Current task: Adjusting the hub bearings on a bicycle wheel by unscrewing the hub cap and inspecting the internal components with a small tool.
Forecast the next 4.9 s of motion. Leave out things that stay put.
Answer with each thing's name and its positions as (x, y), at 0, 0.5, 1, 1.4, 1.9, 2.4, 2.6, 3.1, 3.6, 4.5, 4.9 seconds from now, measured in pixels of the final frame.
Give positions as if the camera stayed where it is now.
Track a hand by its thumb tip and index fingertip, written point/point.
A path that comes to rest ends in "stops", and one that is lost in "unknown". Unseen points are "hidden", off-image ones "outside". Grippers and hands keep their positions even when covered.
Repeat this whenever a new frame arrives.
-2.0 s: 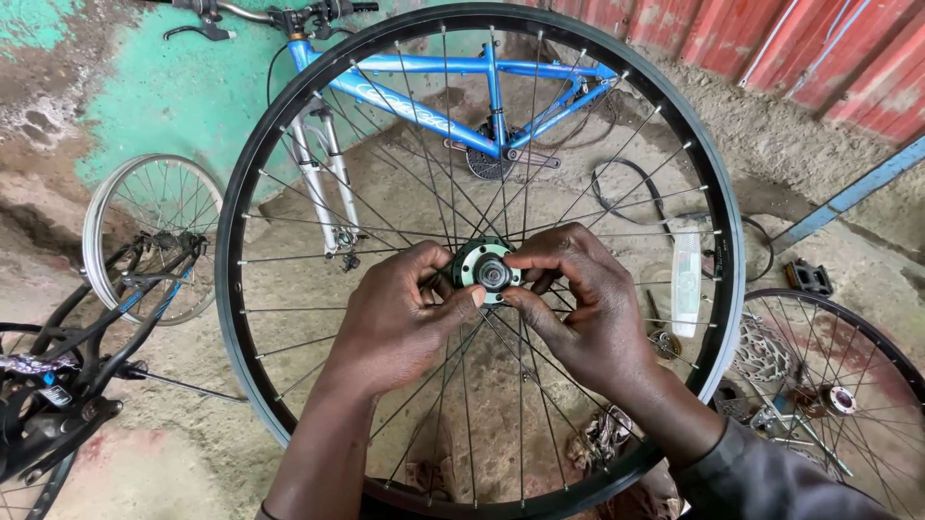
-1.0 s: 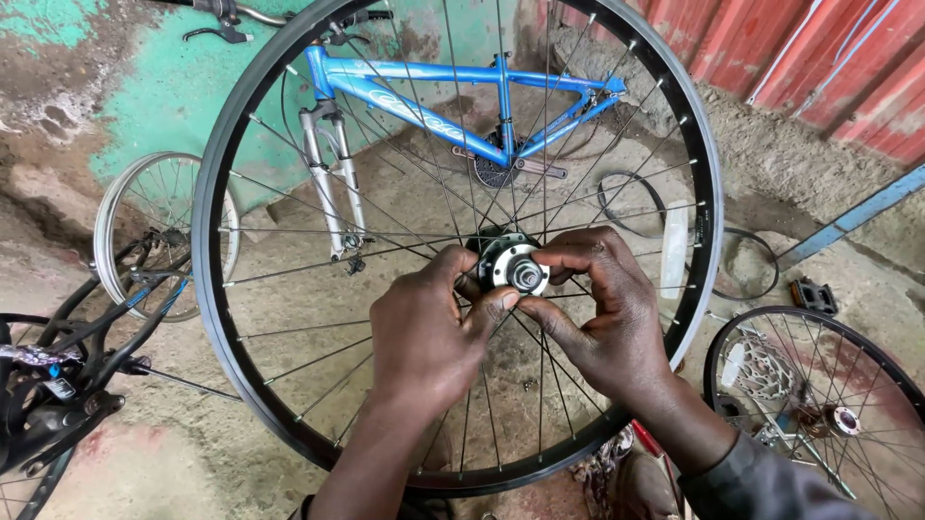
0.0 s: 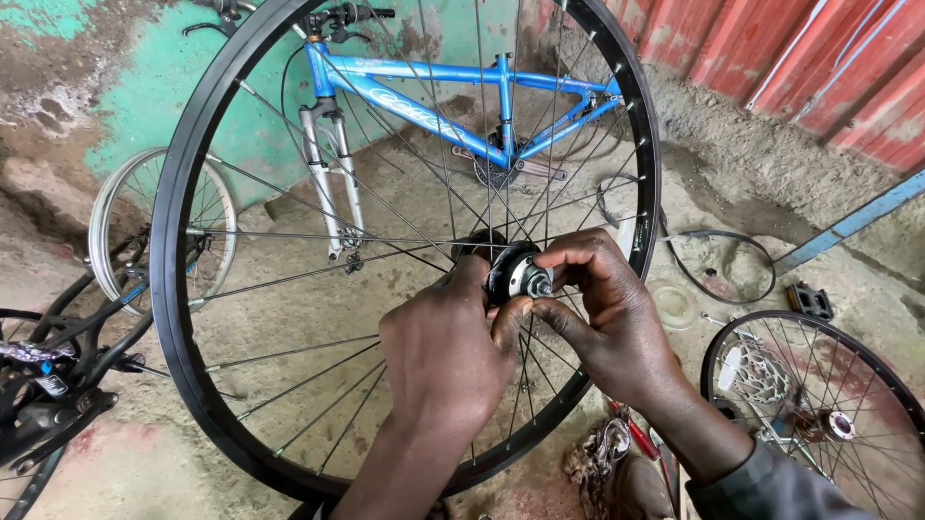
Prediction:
black bicycle wheel with silver disc-mount hub: (441, 243) (446, 243) (447, 244) (437, 244) (439, 243) (441, 242) (443, 243) (450, 245) (471, 258) (510, 248) (436, 221)
left hand: (516, 306)/(490, 289) (525, 314)/(497, 292) (513, 315)/(488, 287) (519, 327)/(477, 306) (525, 330)/(482, 303) (523, 330)/(481, 311) (523, 331)/(481, 313) (519, 344)/(488, 303) (525, 329)/(484, 279) (525, 295)/(498, 273) (464, 252)/(436, 241)
right hand: (530, 302)/(538, 259) (538, 308)/(548, 268) (534, 311)/(541, 273) (528, 330)/(531, 297) (534, 331)/(535, 302) (536, 332)/(531, 303) (537, 329)/(530, 306) (537, 333)/(526, 313) (530, 330)/(549, 263) (553, 303)/(569, 268) (653, 252)/(659, 232)

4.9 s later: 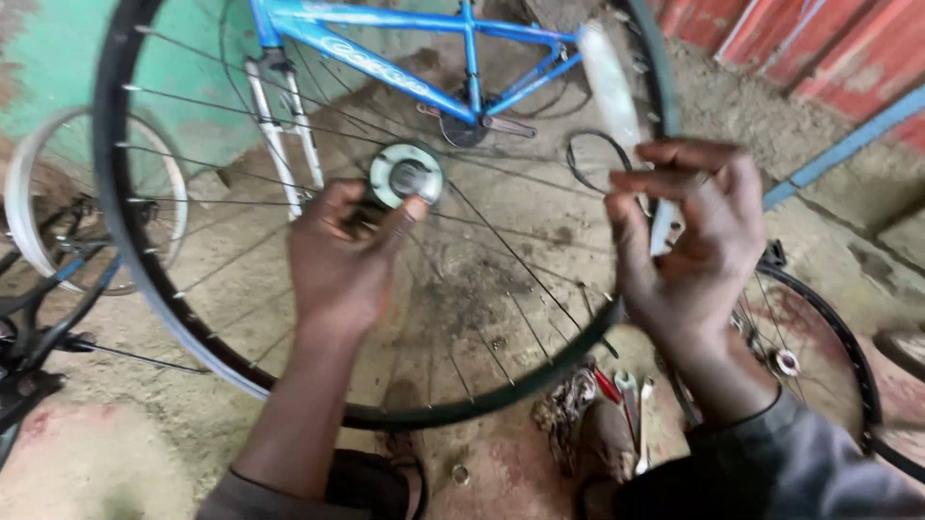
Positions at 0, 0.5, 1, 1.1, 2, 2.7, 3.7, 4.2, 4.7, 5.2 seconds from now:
black bicycle wheel with silver disc-mount hub: (393, 173) (355, 231) (396, 265) (410, 283) (435, 327) (438, 326) (447, 320) stops
dirty patterned rag: (564, 404) (564, 404) (564, 404) (564, 404) (564, 404) (564, 404) (572, 413) (490, 340) (560, 327) (626, 343)
left hand: (424, 206)/(394, 195) (357, 204)/(329, 251) (403, 273)/(388, 280) (419, 297)/(408, 302) (441, 337)/(438, 345) (444, 355)/(415, 337) (451, 379)/(453, 369) unknown
right hand: (615, 193)/(622, 174) (640, 258)/(639, 260) (643, 334)/(634, 345) (643, 348)/(629, 355) (605, 348)/(599, 346) (625, 347)/(620, 346) (578, 391)/(581, 386) (507, 383)/(503, 355) (572, 326)/(569, 333) (660, 373)/(675, 361)

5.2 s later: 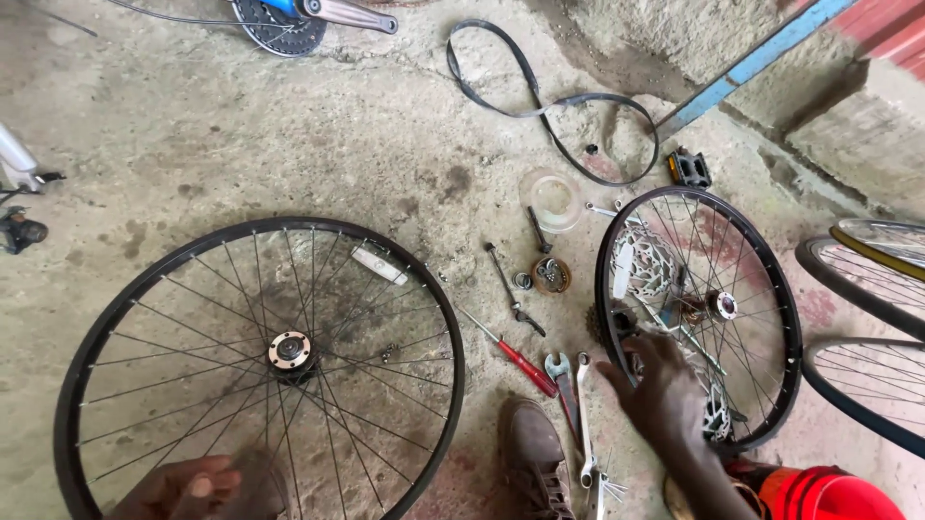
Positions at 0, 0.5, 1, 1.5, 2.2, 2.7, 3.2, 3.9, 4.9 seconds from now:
black bicycle wheel with silver disc-mount hub: (275, 370) (279, 381) (285, 385) (321, 374) (276, 364) stops
dirty patterned rag: (546, 333) (621, 324) stops
black spare wheel with rusty hub: (702, 315) (702, 315) (702, 315) (702, 315) (702, 315) (702, 315) (702, 308) (704, 284) (704, 284)
left hand: (207, 481)/(221, 464) (161, 487)/(86, 479) outside/(131, 509) outside (293, 446)/(240, 381) (278, 431)/(224, 386) (253, 426)/(209, 387) (231, 431)/(203, 400) (317, 460)/(273, 417)
right hand: (602, 366)/(618, 346) (485, 387)/(490, 377) (464, 382)/(463, 402) (493, 373)/(487, 393) (512, 346)/(509, 350) (553, 358)/(567, 341) (569, 349)/(606, 317) (554, 340)/(567, 319) (614, 421)/(606, 419)

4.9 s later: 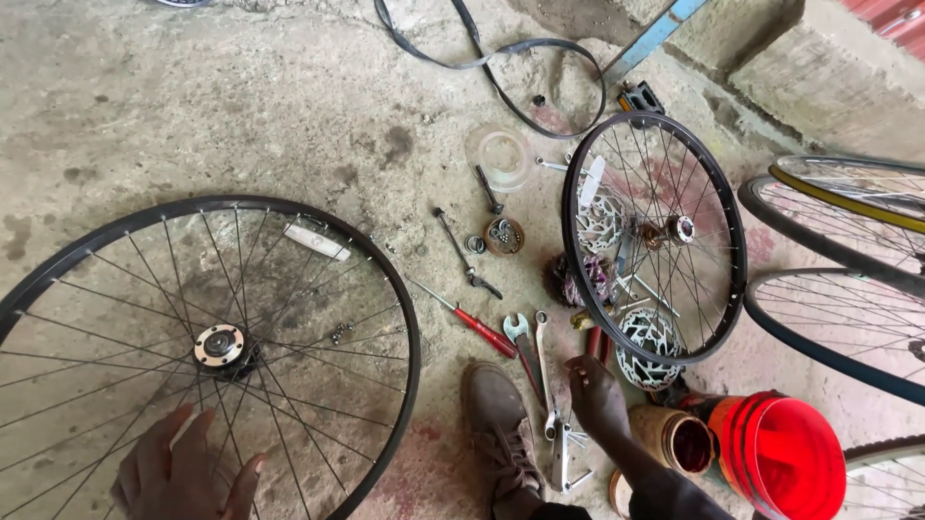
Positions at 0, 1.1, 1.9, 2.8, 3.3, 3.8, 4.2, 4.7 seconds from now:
black bicycle wheel with silver disc-mount hub: (210, 354) (228, 375) (47, 344) hidden hidden hidden hidden hidden
folding metal multi-tool: (567, 456) (404, 323) (424, 247) hidden hidden hidden hidden hidden
left hand: (266, 453)/(208, 415) (246, 383)/(187, 338) (144, 361)/(64, 379) unknown
right hand: (575, 371)/(568, 370) (425, 319)/(413, 311) (463, 197)/(435, 207) unknown

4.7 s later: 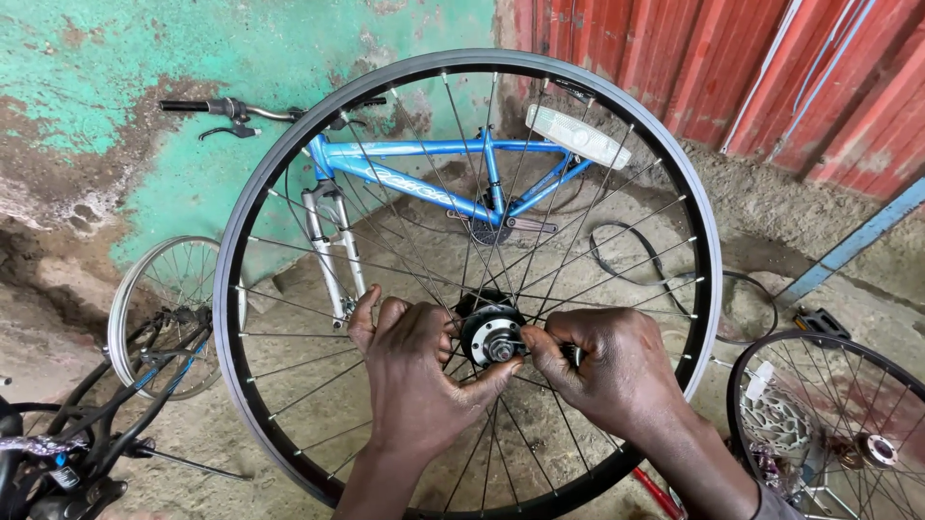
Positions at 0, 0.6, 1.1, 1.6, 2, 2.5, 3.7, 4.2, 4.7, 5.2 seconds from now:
black bicycle wheel with silver disc-mount hub: (474, 303) (439, 299) (441, 300) (470, 312) (481, 319) (471, 307) (478, 254) (482, 262) (554, 257) (503, 294)
folding metal multi-tool: (561, 350) (548, 352) (567, 348) (567, 346) (564, 352) (557, 340) (562, 289) (539, 299) (567, 312) (547, 318)
left hand: (521, 358)/(449, 348) (511, 348)/(447, 345) (521, 355)/(452, 341) (521, 361)/(445, 348) (521, 366)/(450, 348) (506, 339)/(445, 331) (476, 307)/(487, 304) (457, 310)/(502, 290) (522, 342)/(463, 271) (496, 351)/(466, 348)
right hand: (528, 331)/(579, 367) (519, 327)/(553, 367) (536, 318)/(567, 367) (525, 333)/(567, 364) (522, 347)/(538, 365) (507, 355)/(558, 357) (557, 313)/(560, 317) (493, 340)/(537, 306) (543, 333)/(574, 328) (521, 343)/(548, 330)

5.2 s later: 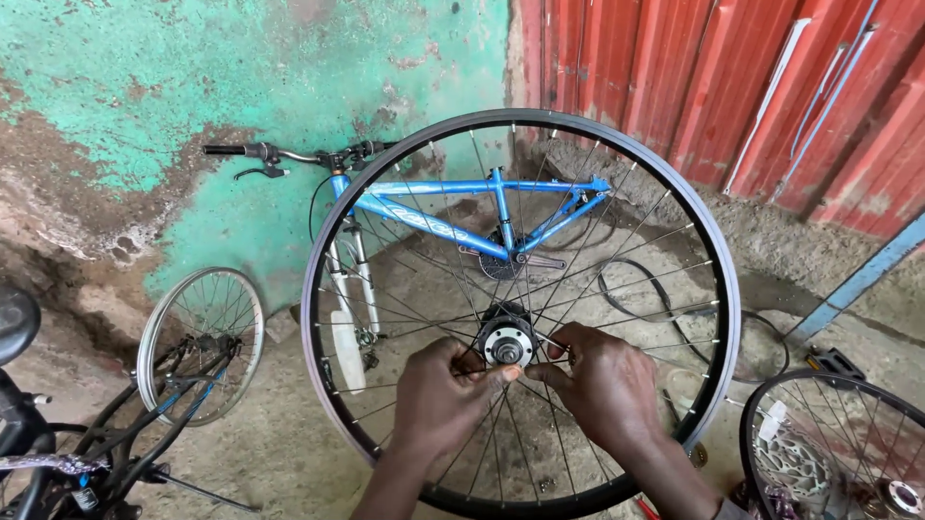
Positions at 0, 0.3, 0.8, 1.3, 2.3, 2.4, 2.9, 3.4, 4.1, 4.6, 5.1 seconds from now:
black bicycle wheel with silver disc-mount hub: (515, 324) (513, 318) (489, 317) (492, 326) (444, 274) (441, 274) (445, 275) (436, 276) (439, 277) (449, 279) (454, 285)
folding metal multi-tool: (556, 347) (552, 343) (530, 344) (597, 401) (540, 385) stops
left hand: (509, 378)/(480, 375) (520, 369)/(461, 376) (510, 352)/(465, 374) (503, 339)/(453, 371) (504, 344)/(434, 358) (506, 347)/(438, 359) (506, 354)/(443, 357) (500, 351)/(439, 358) (503, 354)/(441, 359) (508, 369)/(443, 357) (511, 374)/(441, 364)
right hand: (532, 371)/(557, 358) (531, 370)/(552, 347) (543, 353)/(549, 375) (565, 337)/(551, 335) (522, 368)/(547, 408) (522, 367)/(549, 409) (525, 364)/(551, 405) (521, 371)/(541, 410) (524, 373)/(540, 408) (523, 378)/(554, 412) (517, 379)/(518, 405)

